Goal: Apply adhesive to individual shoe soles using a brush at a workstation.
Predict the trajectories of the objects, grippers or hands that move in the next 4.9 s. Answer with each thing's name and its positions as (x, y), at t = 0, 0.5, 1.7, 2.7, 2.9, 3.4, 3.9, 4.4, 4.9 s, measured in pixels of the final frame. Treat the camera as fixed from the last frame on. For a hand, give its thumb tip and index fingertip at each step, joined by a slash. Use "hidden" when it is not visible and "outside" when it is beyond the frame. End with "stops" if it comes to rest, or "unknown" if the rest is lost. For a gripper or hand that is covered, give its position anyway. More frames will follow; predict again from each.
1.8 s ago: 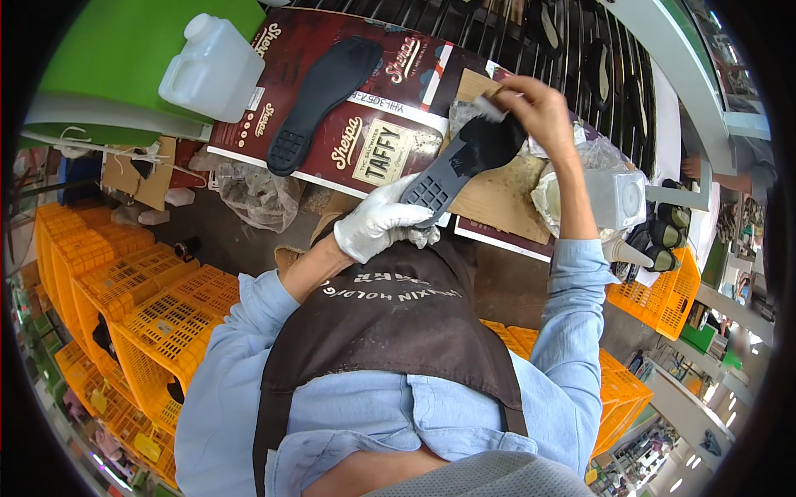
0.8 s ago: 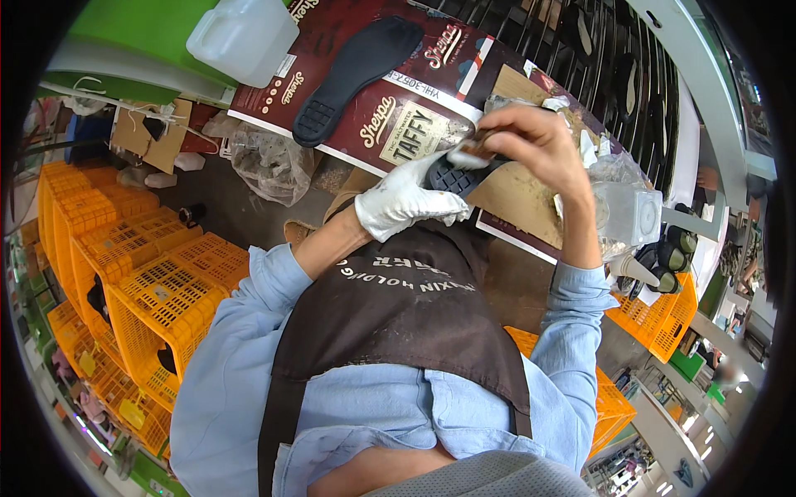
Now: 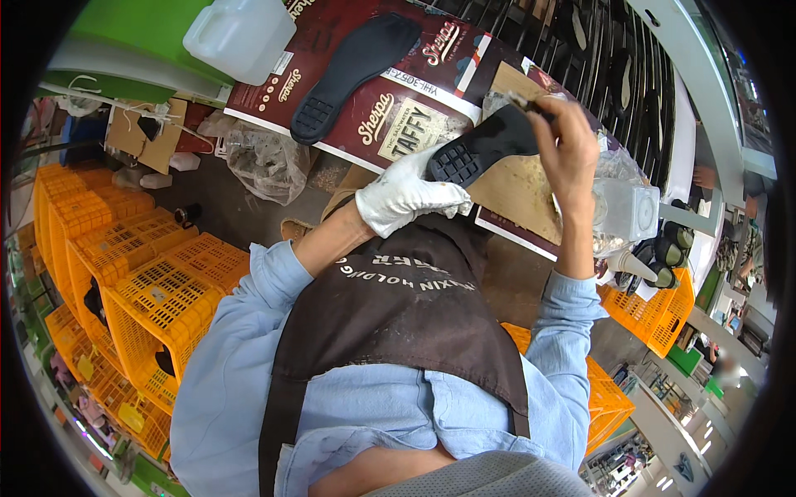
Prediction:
black shoe sole: (485, 144) (491, 141) (505, 143) (514, 139) (515, 142) (513, 145) (508, 146) (499, 142) (495, 138)
small glue brush: (530, 108) (506, 140) (473, 182) (471, 178) (471, 192) (565, 141) (554, 127) (557, 107) (558, 90)
left hand: (464, 193)/(470, 163) (442, 156)/(468, 151) (423, 129)/(481, 144) (423, 125)/(484, 153) (438, 135)/(486, 155) (459, 161)/(489, 166) (449, 157)/(475, 153) (421, 146)/(459, 140) (412, 145)/(449, 141)
right hand: (528, 117)/(532, 103) (514, 161)/(520, 146) (476, 211)/(483, 197) (472, 204)/(481, 191) (484, 199)/(495, 184) (566, 145)/(576, 140) (575, 126)/(579, 118) (569, 110)/(569, 100) (564, 87)/(563, 79)

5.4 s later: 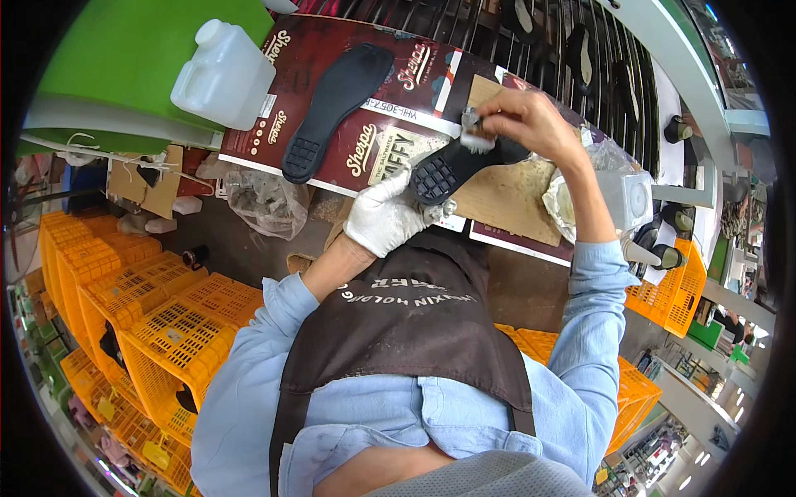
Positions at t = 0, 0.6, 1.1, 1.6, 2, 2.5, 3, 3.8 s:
black shoe sole: (466, 159) (465, 158) (473, 155) (531, 143) hidden hidden hidden hidden
small glue brush: (480, 135) (456, 136) (496, 83) (588, 199) (582, 209) (581, 210) (585, 202) (589, 208)
left hand: (396, 168)/(435, 161) (397, 168)/(436, 159) (396, 172)/(435, 165) (456, 209)/(490, 152) unknown
right hand: (498, 112)/(492, 102) (471, 116)/(463, 109) (513, 85)/(511, 75) (599, 207)/(602, 196) (592, 219)/(596, 206) (586, 219)/(593, 206) (589, 205)/(598, 199) (590, 215)/(600, 208)

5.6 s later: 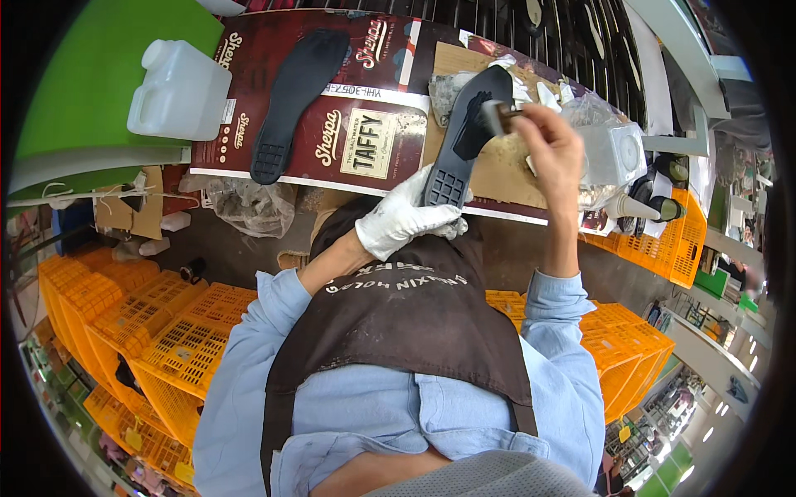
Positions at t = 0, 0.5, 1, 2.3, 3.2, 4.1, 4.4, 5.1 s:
black shoe sole: (463, 139) (460, 141) (448, 143) (442, 135) (439, 129) (455, 121) (457, 120) (465, 119)
small glue brush: (500, 117) (536, 88) (506, 75) (446, 83) (461, 85) (443, 151) (443, 172) (433, 188)
left hand: (454, 210)/(460, 181) (444, 211)/(451, 176) (424, 209)/(432, 173) (430, 195)/(436, 158) (431, 190)/(435, 150) (377, 136)/(436, 136) (383, 131)/(446, 136) (387, 126)/(461, 141)
right hand: (518, 118)/(523, 107) (540, 85)/(546, 76) (526, 71)/(528, 60) (450, 87)/(443, 77) (470, 94)/(463, 74) (465, 170)/(461, 152) (466, 188)/(463, 170) (448, 200)/(447, 184)

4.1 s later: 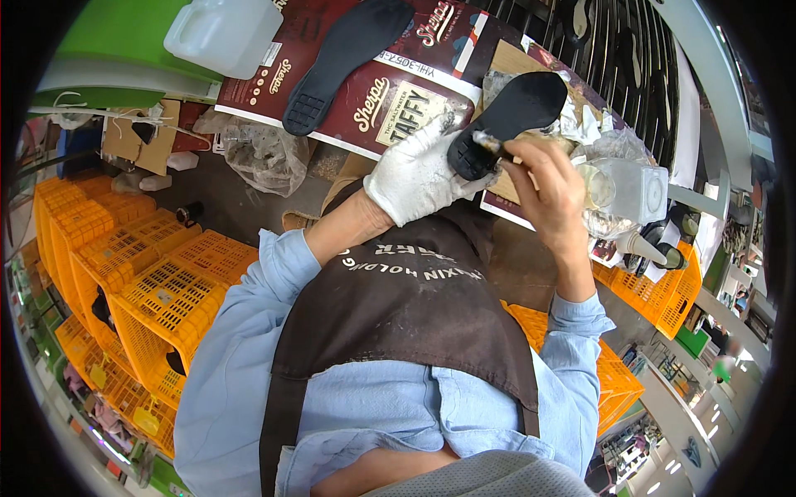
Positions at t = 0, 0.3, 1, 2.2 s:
small glue brush: (493, 145) (488, 165) (475, 178) (536, 115)
left hand: (426, 113)/(485, 129) (434, 110)/(495, 131) (437, 106)/(509, 140) (469, 144)/(497, 138)
right hand: (508, 169)/(511, 151) (505, 187)/(509, 169) (486, 194)/(492, 178) (558, 112)/(560, 103)

